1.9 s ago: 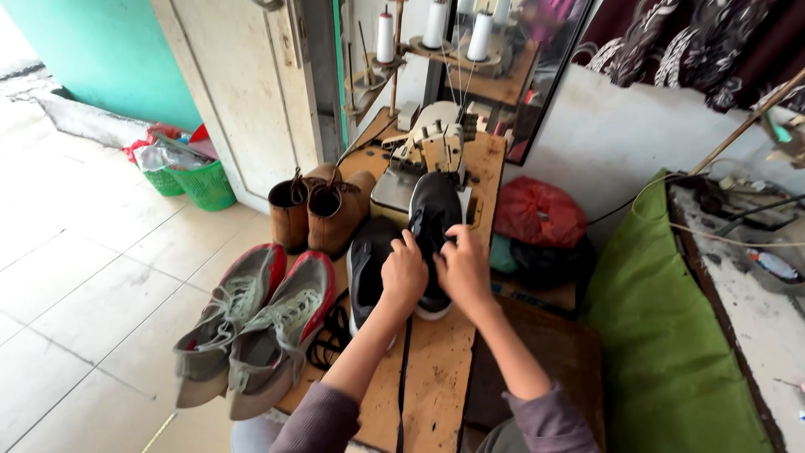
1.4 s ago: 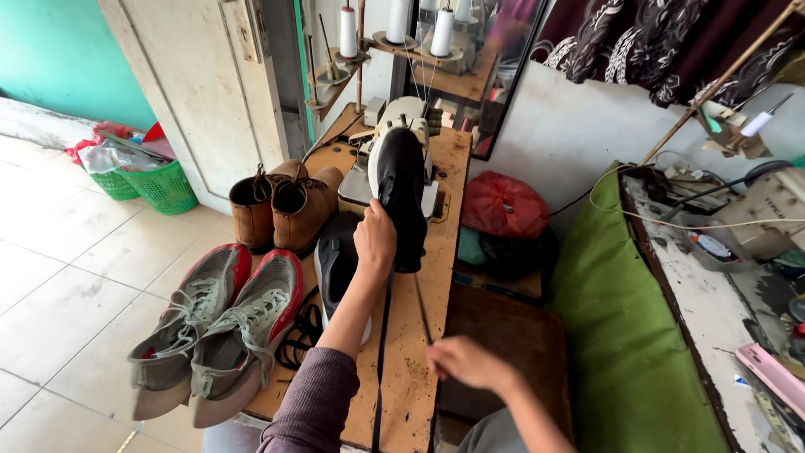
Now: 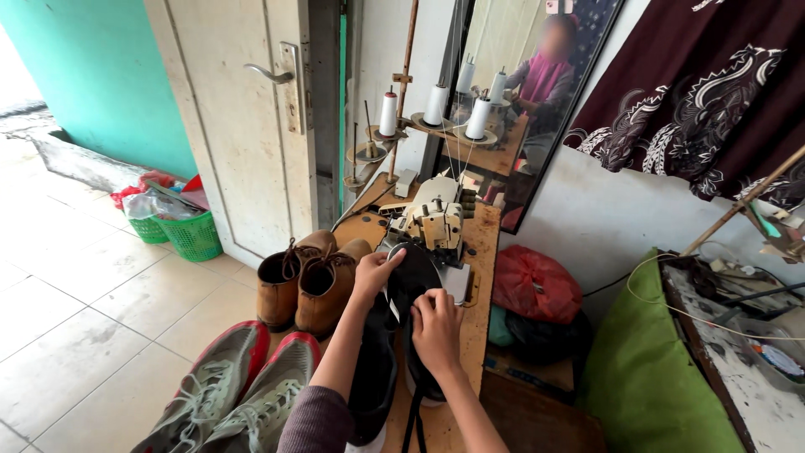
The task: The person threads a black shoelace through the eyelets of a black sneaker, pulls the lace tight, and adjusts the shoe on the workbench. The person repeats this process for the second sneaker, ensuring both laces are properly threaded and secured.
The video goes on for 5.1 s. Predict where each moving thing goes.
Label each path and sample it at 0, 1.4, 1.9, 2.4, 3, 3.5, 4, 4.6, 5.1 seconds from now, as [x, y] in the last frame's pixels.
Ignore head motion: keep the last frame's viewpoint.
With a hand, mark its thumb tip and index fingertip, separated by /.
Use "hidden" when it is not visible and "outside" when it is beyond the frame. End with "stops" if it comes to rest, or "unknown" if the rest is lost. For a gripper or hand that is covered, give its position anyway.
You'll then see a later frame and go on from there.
black shoelace: [415, 409] [434, 422] [434, 422] [418, 452] [449, 436] outside [511, 423] [493, 426] [476, 381]
left hand: [401, 253]/[397, 265] [420, 252]/[410, 240] [431, 333]/[410, 290] [419, 348]/[413, 316] outside [524, 328]/[538, 322] [531, 416]/[543, 398] [505, 332]/[518, 354] [480, 320]/[480, 315]
right hand: [414, 310]/[416, 306] [446, 346]/[471, 331] [443, 341]/[468, 323] outside [504, 421]/[493, 408] [576, 404]/[570, 397] [611, 333]/[601, 329] [511, 354]/[507, 362] [486, 321]/[488, 322]

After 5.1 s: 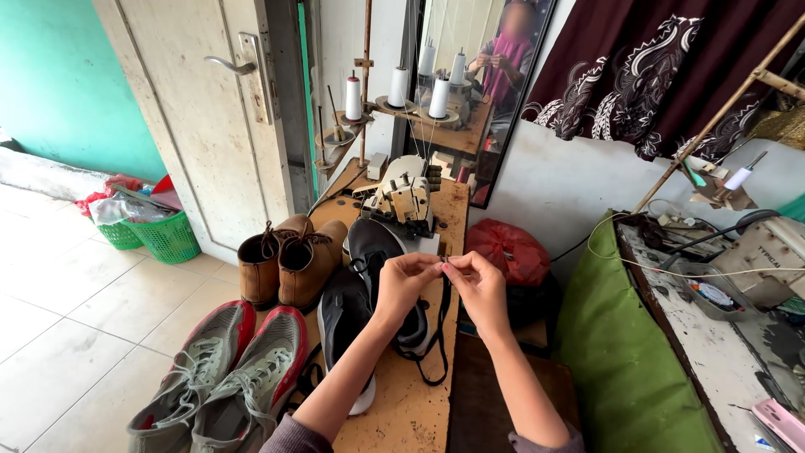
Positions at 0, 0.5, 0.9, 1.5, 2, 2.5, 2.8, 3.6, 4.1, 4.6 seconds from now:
black sneaker with white sole: [376, 267] [392, 288] [392, 291] [393, 287] [393, 287] [394, 283] [394, 285] [398, 291] [398, 289] [395, 282]
black shoelace: [441, 321] [491, 307] [546, 298] [515, 294] [513, 281] [514, 293] [529, 308] [489, 352] [467, 362] [501, 305]
left hand: [441, 266]/[441, 263] [411, 250]/[413, 240] [406, 252]/[390, 258] [473, 383]/[463, 367] [449, 345]/[451, 340] [395, 249]/[408, 235] [390, 250]/[390, 239] [377, 250]/[384, 242] [398, 278]/[387, 273] [576, 299]/[580, 287]
right hand: [445, 265]/[447, 267] [568, 257]/[568, 257] [681, 308]/[676, 306] [672, 276]/[664, 274] [692, 290]/[685, 289] [660, 311]/[655, 308] [669, 319]/[664, 316] [582, 304]/[573, 302] [533, 287]/[528, 287] [636, 324]/[626, 326]

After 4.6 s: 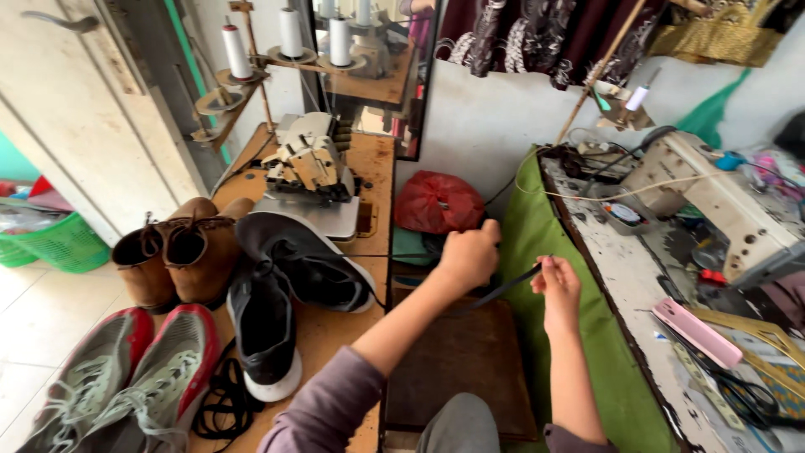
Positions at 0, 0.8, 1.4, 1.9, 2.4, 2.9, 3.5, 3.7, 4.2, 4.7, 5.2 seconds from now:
black shoelace: [421, 264] [449, 270] [397, 289] [335, 357] [319, 353] [320, 346] [317, 345] [318, 346] [316, 347] [313, 345] [285, 256]
left hand: [488, 246]/[491, 234] [530, 277]/[536, 274] [460, 300]/[461, 300] [259, 283]/[254, 277] [267, 237]/[275, 249] [262, 240]/[263, 250] [245, 241]/[255, 236] [260, 247]/[259, 249] [244, 244]/[242, 242] [246, 248]/[246, 242] [254, 255]/[253, 252]
right hand: [546, 260]/[538, 263] [629, 287]/[628, 287] [545, 258]/[543, 258] [281, 329]/[288, 324] [274, 269]/[279, 268] [285, 257]/[291, 270] [292, 252]/[290, 268] [293, 252]/[291, 269] [278, 261]/[282, 275] [279, 262]/[277, 271] [300, 250]/[296, 254]

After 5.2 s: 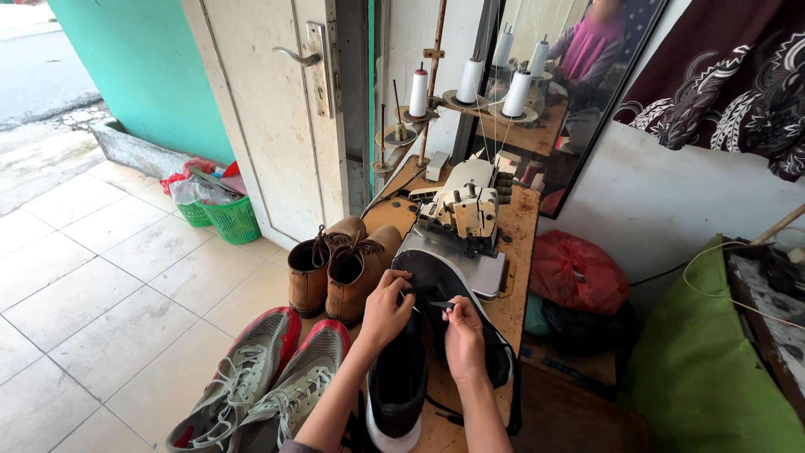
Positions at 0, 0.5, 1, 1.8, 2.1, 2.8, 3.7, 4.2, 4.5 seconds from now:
black sneaker with white sole: [450, 308] [460, 312] [458, 314] [460, 315] [462, 317] [464, 318] [464, 318] [458, 319] [456, 322]
black shoelace: [440, 306] [440, 319] [428, 314] [430, 313] [436, 314] [451, 330] [436, 308] [440, 316] [446, 319]
left hand: [410, 294]/[409, 290] [411, 288]/[418, 289] [403, 283]/[412, 274] [411, 289]/[415, 296] [418, 296]/[420, 303] [427, 299]/[421, 302] [421, 297]/[416, 296] stops
right hand: [457, 304]/[450, 306] [428, 312]/[438, 323] [414, 309]/[427, 307] [428, 317]/[428, 313] [444, 310]/[438, 316] [459, 314]/[449, 308] [433, 309]/[439, 305] [437, 310]/[447, 312] [442, 315]/[455, 323]

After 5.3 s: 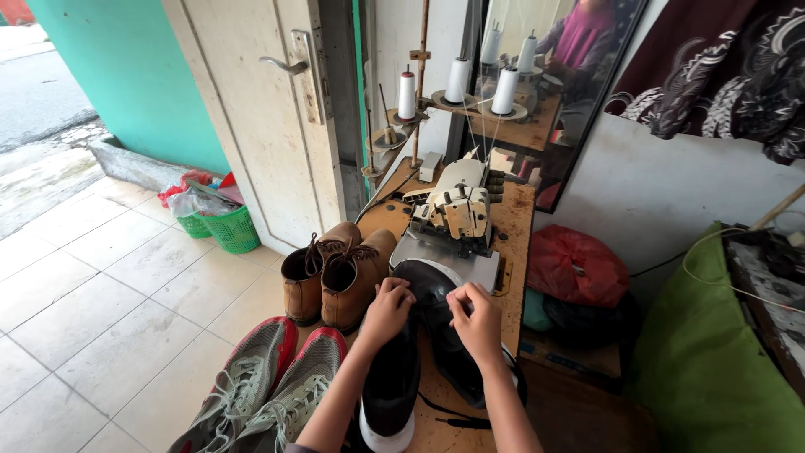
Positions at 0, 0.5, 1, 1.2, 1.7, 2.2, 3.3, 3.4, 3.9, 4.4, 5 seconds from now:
black sneaker with white sole: [450, 327] [445, 326] [445, 326] [443, 329] [455, 327] [459, 338] [457, 316] [463, 288] [481, 289] [471, 296] [459, 315]
black shoelace: [450, 308] [425, 311] [429, 314] [434, 307] [516, 373] [503, 439] [445, 399] [442, 416] [346, 326] [290, 294] [401, 333]
left hand: [409, 299]/[410, 298] [415, 312]/[407, 305] [419, 317]/[410, 286] [424, 316]/[406, 285] [427, 320]/[415, 287] [428, 327]/[439, 300] [435, 361]/[451, 375] [437, 368]/[452, 384] [276, 357]/[285, 375] [208, 309]/[224, 324] [350, 338]/[372, 347]
right hand: [447, 298]/[452, 307] [424, 309]/[431, 308] [426, 309]/[439, 312] [431, 295]/[440, 307] [606, 384]/[618, 414] [515, 372]/[522, 343] [486, 324]/[494, 324] [486, 319]/[496, 313] [495, 323]/[511, 305] [488, 325]/[505, 300] [474, 338]/[490, 303]

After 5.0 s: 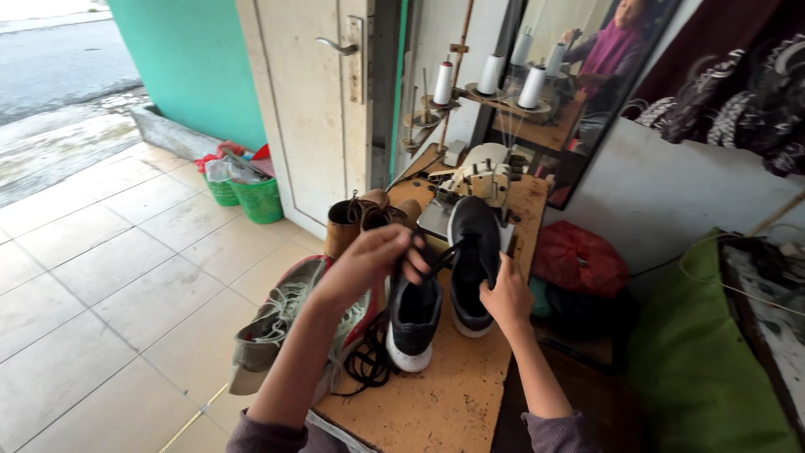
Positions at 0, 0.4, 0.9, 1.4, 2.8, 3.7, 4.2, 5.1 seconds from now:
black shoelace: [428, 264] [459, 374] [441, 362] [441, 362] [441, 362] [441, 356] [441, 352] [443, 359]
left hand: [401, 237]/[415, 249] [469, 395]/[480, 404] [448, 248]/[445, 245] [464, 241]/[450, 228] [458, 234]/[444, 226] [457, 216]/[451, 226] [449, 247]/[445, 246] [456, 251]/[440, 251]
right hand: [486, 281]/[502, 253] [483, 277]/[482, 272] [473, 242]/[477, 234] [475, 236]/[475, 230] [465, 252]/[484, 237] [475, 247]/[481, 251] [455, 236]/[462, 238] [457, 250]/[460, 253]

